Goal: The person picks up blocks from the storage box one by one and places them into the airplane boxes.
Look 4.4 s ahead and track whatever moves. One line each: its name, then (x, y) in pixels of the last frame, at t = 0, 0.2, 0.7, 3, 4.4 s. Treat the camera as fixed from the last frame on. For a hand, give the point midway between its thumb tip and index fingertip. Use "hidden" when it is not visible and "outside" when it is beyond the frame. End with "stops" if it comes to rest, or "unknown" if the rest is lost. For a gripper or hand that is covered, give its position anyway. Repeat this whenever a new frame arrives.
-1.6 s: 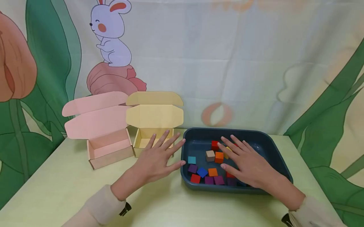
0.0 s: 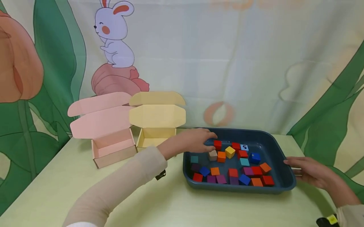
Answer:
red block: (218, 145) (218, 145) (218, 145) (164, 142) (172, 153)
left hand: (208, 140) (213, 138) (216, 137) (164, 135) (169, 146)

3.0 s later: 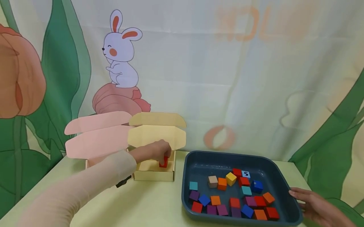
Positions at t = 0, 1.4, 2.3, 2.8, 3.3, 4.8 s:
red block: (163, 162) (171, 175) (172, 179) stops
red block: (237, 173) (237, 173) (237, 173) (237, 173) hidden (236, 156)
left hand: (163, 155) (168, 167) (181, 152) (219, 159) (230, 165) (227, 149)

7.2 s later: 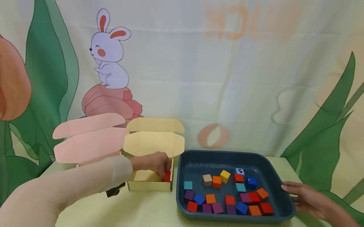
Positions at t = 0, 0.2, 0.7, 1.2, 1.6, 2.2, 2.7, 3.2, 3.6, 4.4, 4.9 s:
light blue block with number 5: (240, 172) (240, 172) (240, 172) (240, 172) (240, 172) (239, 173) (240, 172) (242, 162) (222, 148) (168, 156) (165, 165)
left hand: (164, 169) (166, 163) (197, 149) (231, 157) (233, 165) (235, 169) (236, 166) (235, 157) (217, 145) (169, 151) (166, 158)

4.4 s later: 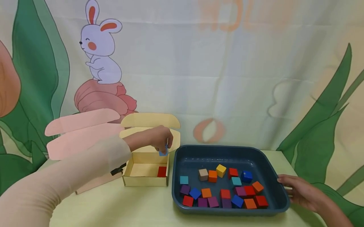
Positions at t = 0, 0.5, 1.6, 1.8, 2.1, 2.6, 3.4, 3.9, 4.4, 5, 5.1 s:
light blue block with number 5: (163, 151) (161, 160) (164, 164) stops
red block: (233, 173) (233, 173) (233, 173) (233, 173) (233, 173) (233, 173) (235, 173) (237, 164) (230, 148) (188, 136) (178, 140)
left hand: (165, 147) (162, 153) (162, 160) (162, 160) (167, 149) (222, 159) (225, 168) (228, 157) (221, 145) (184, 135) (176, 137)

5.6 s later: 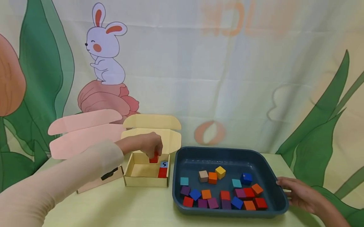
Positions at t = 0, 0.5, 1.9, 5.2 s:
red block: (154, 158) (153, 170) (154, 174) (154, 174)
dark blue block: (246, 179) (246, 179) (246, 179) (156, 162)
left hand: (155, 152) (154, 163) (167, 153) (155, 158)

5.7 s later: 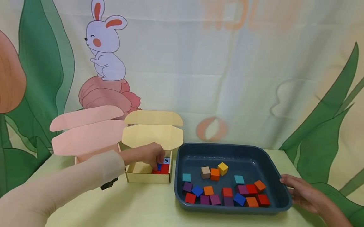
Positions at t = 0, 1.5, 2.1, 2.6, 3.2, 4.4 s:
orange block: (259, 185) (259, 185) hidden hidden (238, 158) (159, 156)
left hand: (158, 161) (253, 176) (253, 182) (251, 179) (229, 154) (159, 151)

